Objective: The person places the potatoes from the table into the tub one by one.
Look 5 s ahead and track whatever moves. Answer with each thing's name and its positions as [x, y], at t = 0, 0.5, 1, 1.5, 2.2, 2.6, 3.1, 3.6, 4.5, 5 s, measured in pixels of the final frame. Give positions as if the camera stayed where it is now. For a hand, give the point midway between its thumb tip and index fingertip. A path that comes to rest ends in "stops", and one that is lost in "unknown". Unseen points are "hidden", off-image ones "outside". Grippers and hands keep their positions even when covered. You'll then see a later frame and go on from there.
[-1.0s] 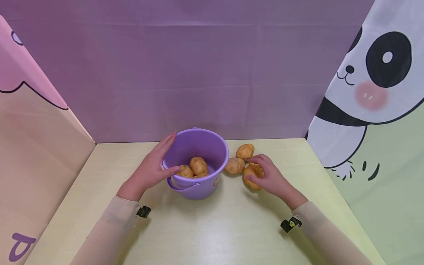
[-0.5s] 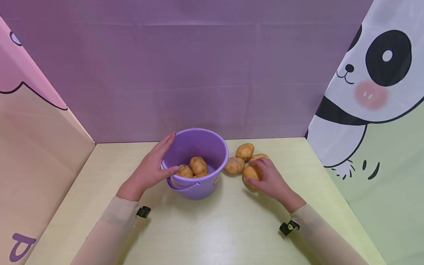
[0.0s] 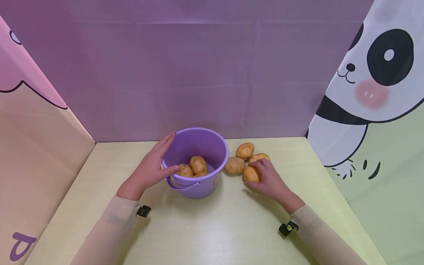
large golden potato: [252, 176] [251, 177] [251, 177] [250, 178] [251, 173] [251, 169] [251, 165] [252, 157] [249, 145] [242, 141]
right hand: [240, 173] [240, 175] [240, 175] [240, 175] [240, 171] [239, 167] [239, 163] [239, 155] [235, 145] [228, 140]

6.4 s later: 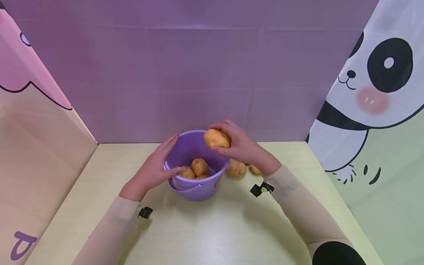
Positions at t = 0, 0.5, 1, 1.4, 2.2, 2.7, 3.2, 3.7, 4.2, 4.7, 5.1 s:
large golden potato: [217, 139] [213, 140] [212, 141] [212, 163] stops
right hand: [205, 139] [201, 140] [200, 141] [202, 142] [213, 143] [233, 148] [244, 153] [249, 156] [252, 157] [252, 159] [251, 161]

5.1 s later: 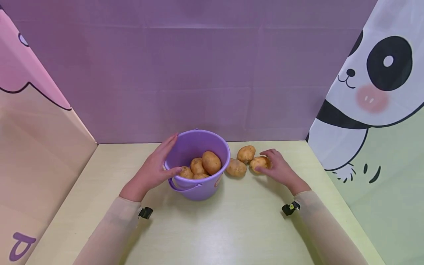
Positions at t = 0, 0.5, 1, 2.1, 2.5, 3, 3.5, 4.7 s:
knobbly yellow potato: [260, 164] [260, 164] [260, 163] [259, 163] [260, 163] [260, 161] [257, 159] [254, 153]
right hand: [251, 160] [249, 162] [249, 163] [248, 163] [249, 162] [249, 160] [246, 159] [242, 153]

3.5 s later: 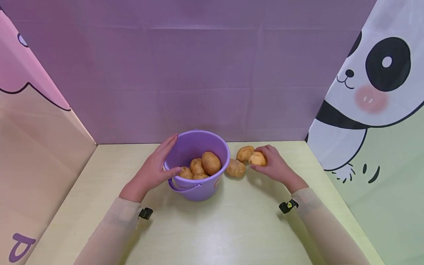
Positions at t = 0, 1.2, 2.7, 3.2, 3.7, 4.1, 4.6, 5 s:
knobbly yellow potato: [258, 159] [255, 153] [241, 141] [233, 141] [225, 142] [219, 144] [211, 147] [206, 150]
right hand: [246, 159] [242, 153] [228, 144] [221, 145] [213, 146] [207, 147] [200, 150] [195, 152]

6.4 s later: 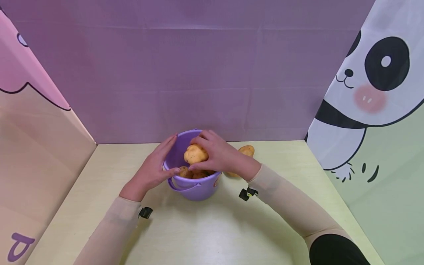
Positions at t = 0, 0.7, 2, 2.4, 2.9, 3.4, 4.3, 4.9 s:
knobbly yellow potato: [196, 155] [189, 161] stops
right hand: [186, 157] [185, 159] [213, 154] [221, 156] [227, 160] [229, 163] [225, 166] [224, 167]

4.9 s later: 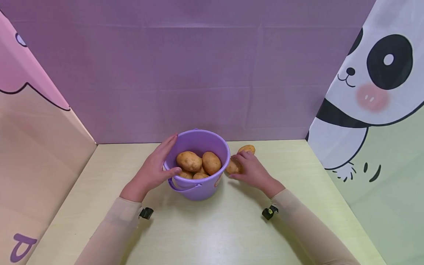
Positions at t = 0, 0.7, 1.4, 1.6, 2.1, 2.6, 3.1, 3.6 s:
light brown oval potato: [234, 167] [234, 167] [236, 166] [236, 165] [239, 161] [242, 158] [247, 151] [250, 147]
right hand: [224, 167] [225, 167] [226, 166] [227, 164] [229, 161] [231, 158] [235, 152] [235, 148]

